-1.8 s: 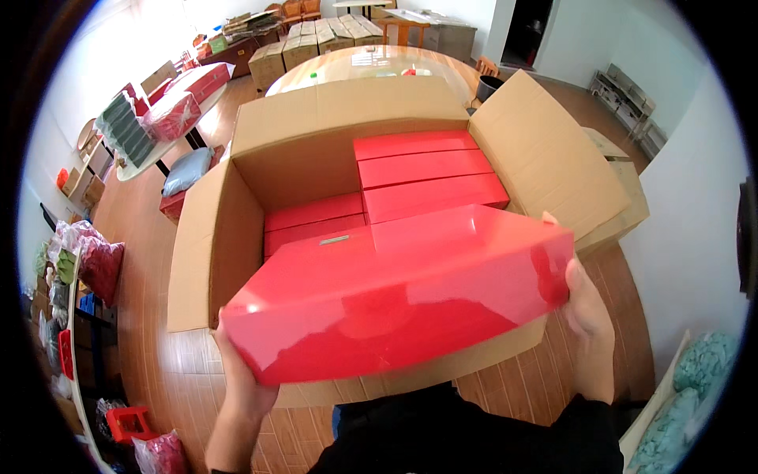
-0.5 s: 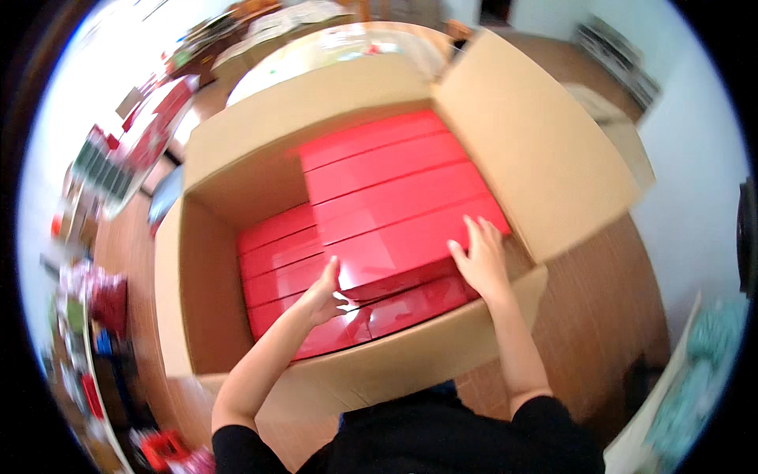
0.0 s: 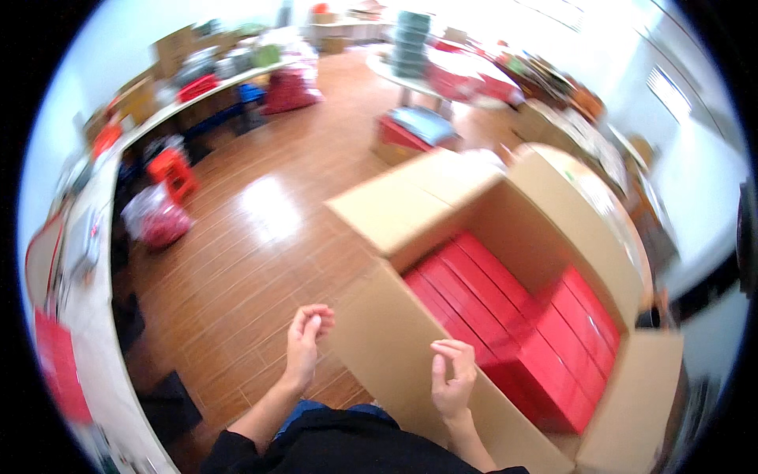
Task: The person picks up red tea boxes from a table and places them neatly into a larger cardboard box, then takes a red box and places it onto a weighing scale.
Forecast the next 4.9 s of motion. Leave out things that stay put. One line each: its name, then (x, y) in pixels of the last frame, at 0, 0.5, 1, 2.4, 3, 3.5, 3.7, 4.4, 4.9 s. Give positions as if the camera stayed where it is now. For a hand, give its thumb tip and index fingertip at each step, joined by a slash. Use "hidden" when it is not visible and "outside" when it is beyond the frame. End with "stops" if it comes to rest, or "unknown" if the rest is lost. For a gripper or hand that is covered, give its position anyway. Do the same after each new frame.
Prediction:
glossy red tea box: hidden hidden hidden hidden (48, 346) (98, 232) (105, 225) (77, 222) (67, 227)
left hand: (320, 319)/(328, 311) (153, 386)/(153, 378) (123, 364)/(123, 358) (115, 431)/(113, 427) (96, 408)/(102, 406) (71, 275)/(85, 266) (71, 263)/(83, 261) (64, 269)/(66, 266) (55, 238)/(54, 255)
right hand: (441, 356)/(438, 349) (157, 331)/(146, 323) (106, 296)/(101, 293) unknown

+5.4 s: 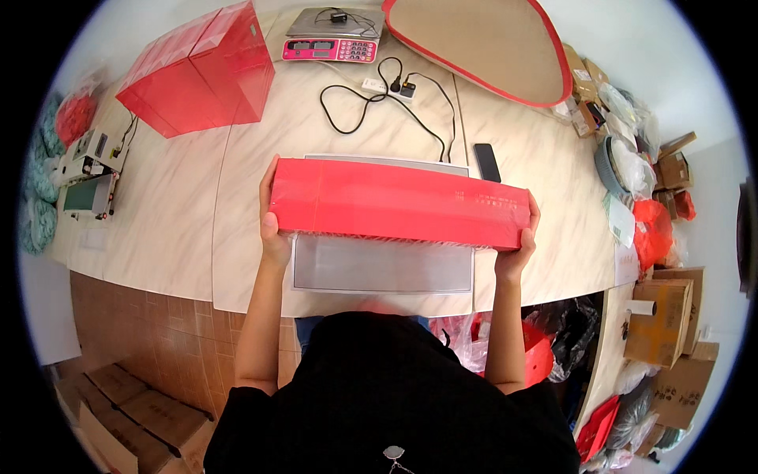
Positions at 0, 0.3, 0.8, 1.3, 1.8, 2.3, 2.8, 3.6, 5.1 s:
glossy red tea box: (399, 204) (400, 204) (401, 206) (400, 207) (429, 208) (403, 207) (323, 201) (374, 200) (416, 150)
left hand: (267, 213)/(278, 162) (265, 214)/(277, 159) (262, 217)/(273, 161) (264, 216)/(276, 162) (304, 229)/(312, 179) (284, 234)/(289, 180) (182, 236)/(193, 193) (269, 214)/(276, 207) (292, 148)/(287, 96)
right hand: (531, 229)/(525, 192) (532, 228)/(523, 193) (533, 228)/(523, 195) (531, 229)/(527, 193) (566, 219)/(568, 194) (540, 216)/(527, 190) (456, 208)/(442, 181) (499, 214)/(493, 183) (444, 233)/(456, 195)

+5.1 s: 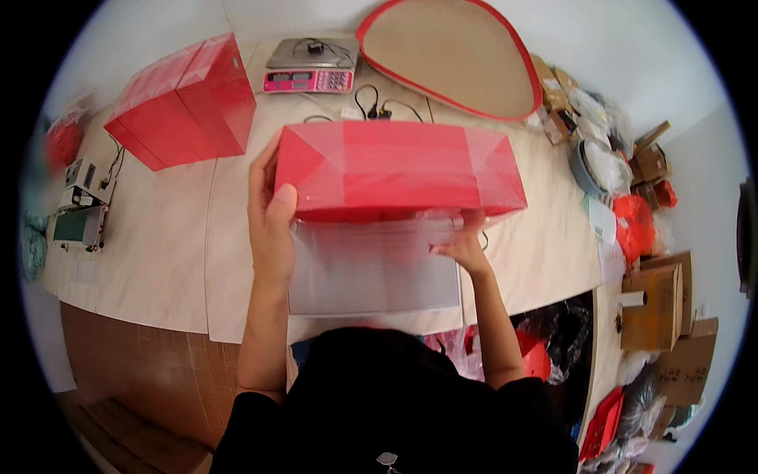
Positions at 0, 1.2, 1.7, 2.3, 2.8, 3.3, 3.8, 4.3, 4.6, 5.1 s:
glossy red tea box: (397, 178) (407, 181) (408, 182) (407, 181) (409, 180) (412, 176) (407, 174) (404, 172) (400, 182) (397, 173)
left hand: (289, 184)/(278, 134) (303, 178)/(293, 121) (298, 181)/(291, 125) (296, 183)/(291, 126) (300, 181)/(293, 120) (291, 182)/(294, 121) (293, 187)/(292, 124) (285, 190)/(292, 128) unknown
right hand: (428, 253)/(437, 216) (517, 185)/(499, 145) (516, 188)/(500, 148) (517, 188)/(500, 148) (518, 186)/(500, 147) (519, 188)/(500, 151) (529, 186)/(507, 152) stops

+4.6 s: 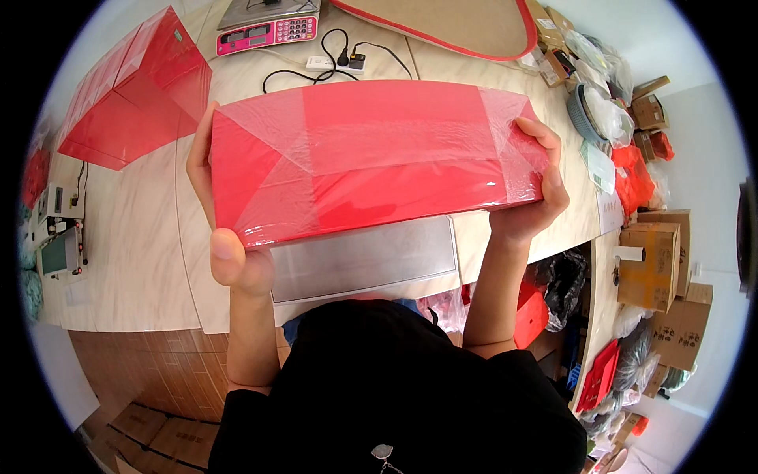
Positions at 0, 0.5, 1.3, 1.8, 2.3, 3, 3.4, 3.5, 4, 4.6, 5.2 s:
glossy red tea box: (375, 156) (364, 161) (299, 164) (372, 145) (310, 160) (377, 195) (391, 209) (392, 212) (355, 210) (397, 206) (271, 232)
right hand: (558, 171)/(523, 115) (557, 167)/(522, 116) (488, 165)/(449, 110) (559, 169)/(530, 122) (471, 169)/(430, 118) (499, 219)/(494, 204) (511, 231)/(504, 219) (516, 226)/(508, 215) (534, 201)/(515, 165) (571, 209)/(552, 179) (410, 218)/(395, 172)

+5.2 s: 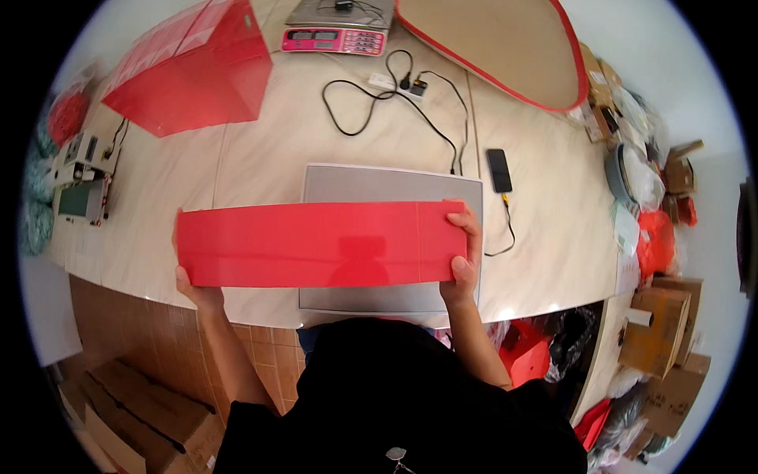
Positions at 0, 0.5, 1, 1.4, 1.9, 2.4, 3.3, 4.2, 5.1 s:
glossy red tea box: (322, 244) (427, 235) (358, 217) (275, 206) (394, 186) (437, 196) (454, 219) (389, 217) (465, 201)
left hand: (175, 266)/(188, 228) (288, 236)/(298, 180) (257, 235)/(272, 239) (171, 248)/(183, 238) (235, 222)/(232, 147) (325, 224)/(293, 129) (309, 230)/(301, 122) (219, 244)/(229, 131) (357, 229)/(343, 111)
right hand: (458, 260)/(450, 213) (549, 272)/(544, 236) (489, 255)/(486, 210) (428, 249)/(426, 202) (446, 267)/(455, 243) (460, 268)/(464, 256) (574, 246)/(566, 186) (545, 240)/(534, 170) (594, 244)/(581, 187)

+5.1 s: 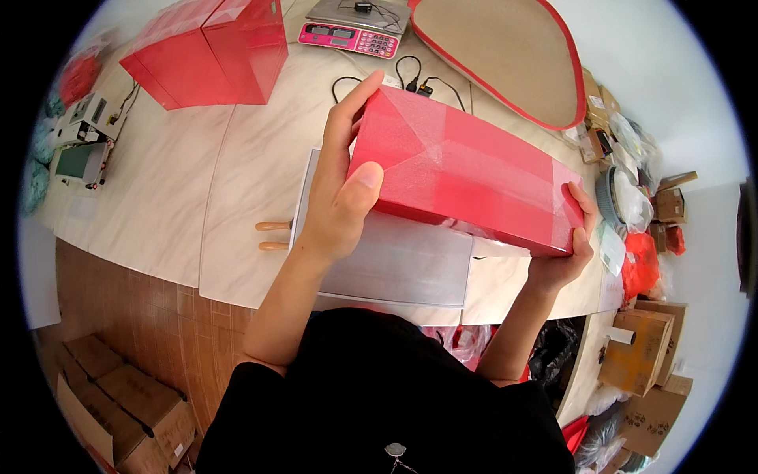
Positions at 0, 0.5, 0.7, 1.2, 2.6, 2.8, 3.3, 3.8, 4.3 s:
glossy red tea box: (468, 173) (465, 171) (465, 173) (466, 171) (465, 314) (462, 314) (456, 282) (501, 311) (467, 284)
left hand: (378, 168)/(373, 80) (380, 171)/(379, 80) (378, 171)/(378, 79) (370, 175)/(364, 90) (435, 338)/(444, 277) (434, 339)/(443, 276) (408, 295)/(421, 247) (414, 323)/(424, 301) (395, 314)/(405, 306)
right hand: (582, 231)/(571, 182) (588, 235)/(574, 185) (586, 236)/(574, 187) (575, 232)/(568, 187) (514, 335)/(502, 318) (514, 334)/(500, 318) (531, 315)/(508, 306) (623, 319)/(624, 291) (503, 355)/(552, 265)

